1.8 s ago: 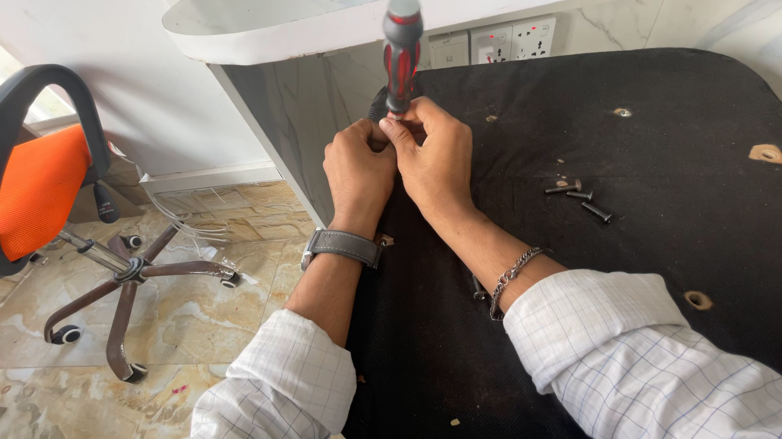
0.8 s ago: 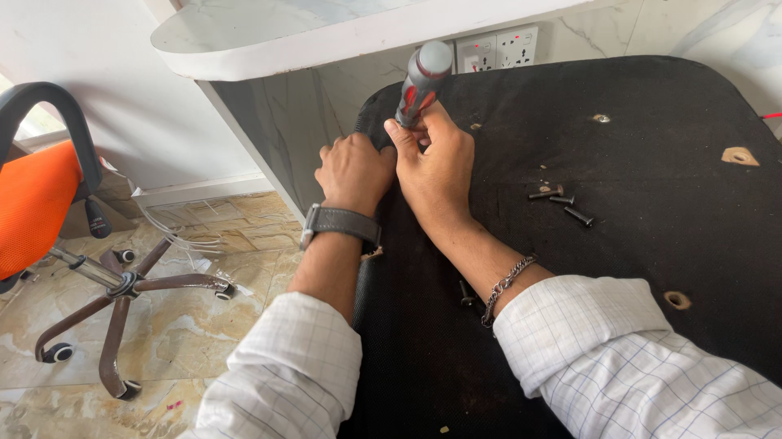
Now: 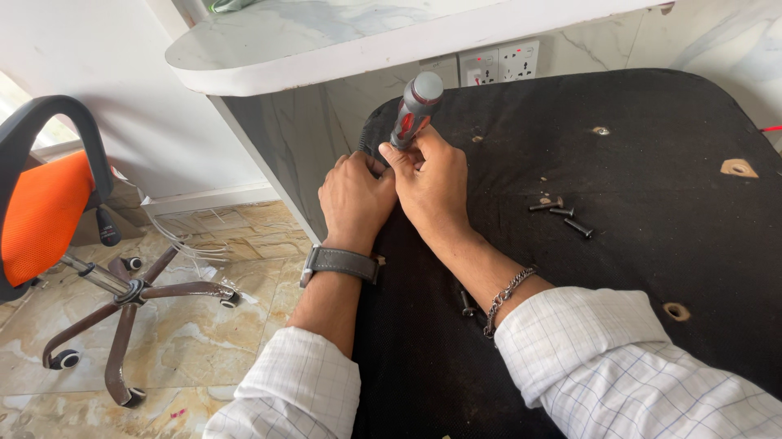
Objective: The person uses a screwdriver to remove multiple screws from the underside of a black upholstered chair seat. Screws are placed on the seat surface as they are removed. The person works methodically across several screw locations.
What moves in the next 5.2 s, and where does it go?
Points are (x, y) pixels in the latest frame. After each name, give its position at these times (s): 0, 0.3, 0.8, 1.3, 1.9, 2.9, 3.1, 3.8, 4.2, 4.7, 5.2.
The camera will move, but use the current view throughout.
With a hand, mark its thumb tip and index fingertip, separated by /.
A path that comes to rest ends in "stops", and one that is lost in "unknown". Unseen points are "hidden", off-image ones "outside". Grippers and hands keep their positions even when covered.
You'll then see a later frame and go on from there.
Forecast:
red and grey screwdriver: (409, 124) (413, 124) (398, 120) (398, 119) (403, 128) (404, 112) (411, 107) (403, 100) (396, 96) (402, 88) (405, 85)
left hand: (388, 163)/(377, 175) (379, 171)/(381, 174) (388, 166)/(377, 179) (387, 167)/(381, 173) (386, 180)/(377, 174) (395, 180)/(382, 172) stops
right hand: (381, 145)/(393, 148) (384, 145)/(396, 150) (379, 142)/(394, 150) (377, 145)/(393, 155) (375, 143)/(388, 150) (379, 138)/(391, 144) (382, 131)/(392, 137) (378, 138)/(391, 148) (376, 137)/(381, 135) (384, 131)/(394, 140) (385, 132)/(395, 141)

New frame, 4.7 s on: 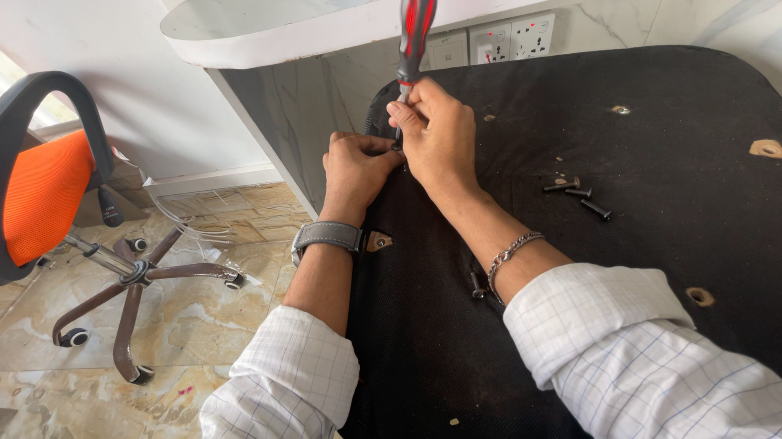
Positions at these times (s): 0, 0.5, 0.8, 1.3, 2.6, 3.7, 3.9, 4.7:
red and grey screwdriver: (411, 56) (413, 53) (387, 56) (409, 53) (379, 58) (367, 59) (400, 60) (395, 63)
right hand: (390, 102)/(401, 112) (392, 103)/(402, 114) (386, 107)/(382, 114) (388, 112)/(388, 115) (383, 117)/(392, 119) (388, 122)/(387, 123) (386, 118)/(389, 120) (377, 114)/(386, 123)

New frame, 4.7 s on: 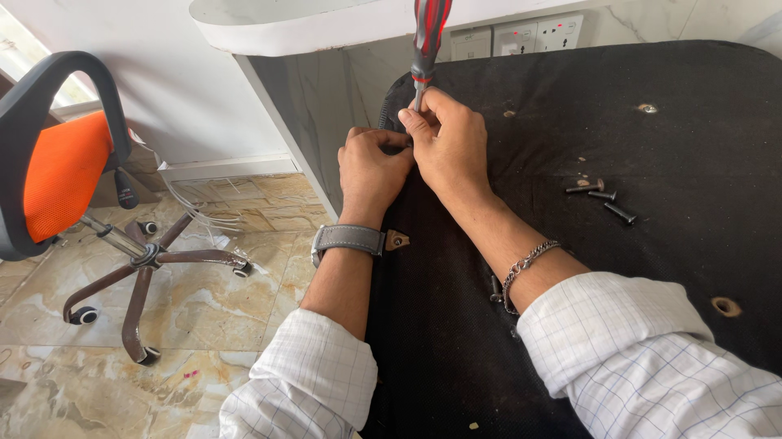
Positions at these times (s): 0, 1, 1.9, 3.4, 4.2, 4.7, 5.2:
red and grey screwdriver: (424, 59) (409, 59) (441, 55) (431, 58) stops

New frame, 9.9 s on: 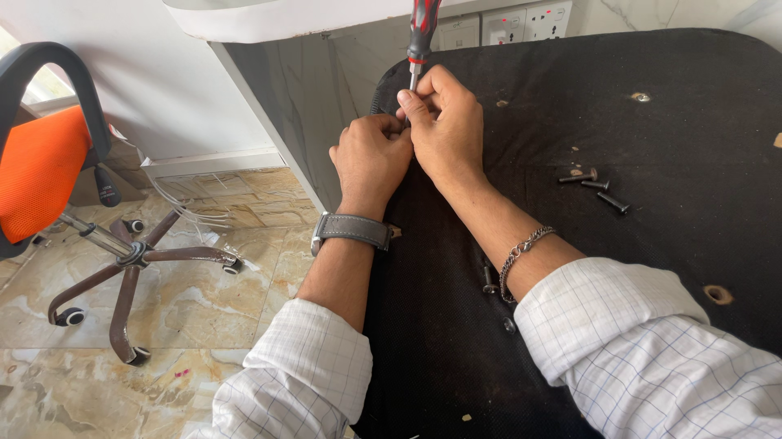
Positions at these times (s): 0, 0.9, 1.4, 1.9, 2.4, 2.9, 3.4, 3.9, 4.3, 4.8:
red and grey screwdriver: (420, 43) (426, 41) (426, 41) (425, 42) (435, 39) (436, 32) (418, 25) (412, 24) (408, 29) (409, 31)
right hand: (403, 92)/(411, 105) (402, 90)/(408, 98) (405, 89)/(410, 102) (405, 93)/(409, 103) (410, 85)/(414, 97) (410, 85)/(413, 94) (400, 91)/(413, 87) (400, 95)/(412, 105) stops

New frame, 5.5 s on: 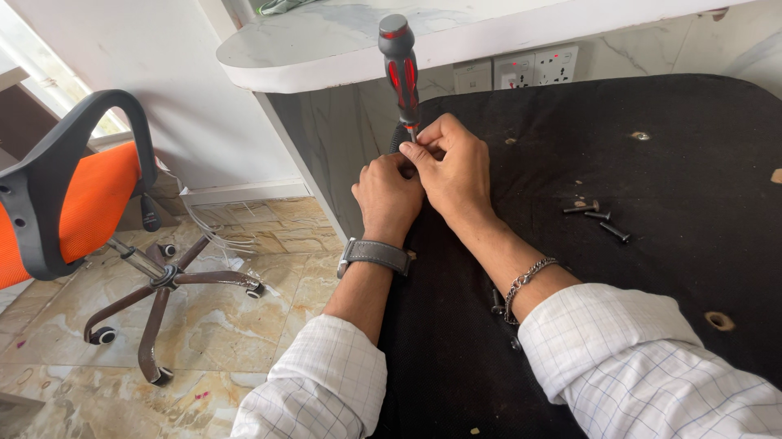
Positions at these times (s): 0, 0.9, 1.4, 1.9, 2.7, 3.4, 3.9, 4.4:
red and grey screwdriver: (406, 98) (432, 86) (525, 71) (536, 113) (733, 284) outside (765, 337) (765, 332)
black bolt: (514, 343) (514, 343) (514, 343) (514, 343) (609, 329) (579, 301) (557, 280) (532, 300)
left hand: (418, 165)/(416, 168) (423, 167)/(411, 166) (433, 170)/(414, 169) (427, 156)/(406, 159) (610, 351)/(564, 260) (604, 194)/(563, 143) (497, 320)/(461, 249) (555, 318)/(545, 256)
right hand: (405, 140)/(418, 142) (413, 129)/(422, 133) (483, 108)/(490, 122) (486, 146)/(491, 152) (617, 266)/(600, 264) (681, 249)/(663, 255) (657, 264)/(644, 265) (646, 271)/(631, 268)

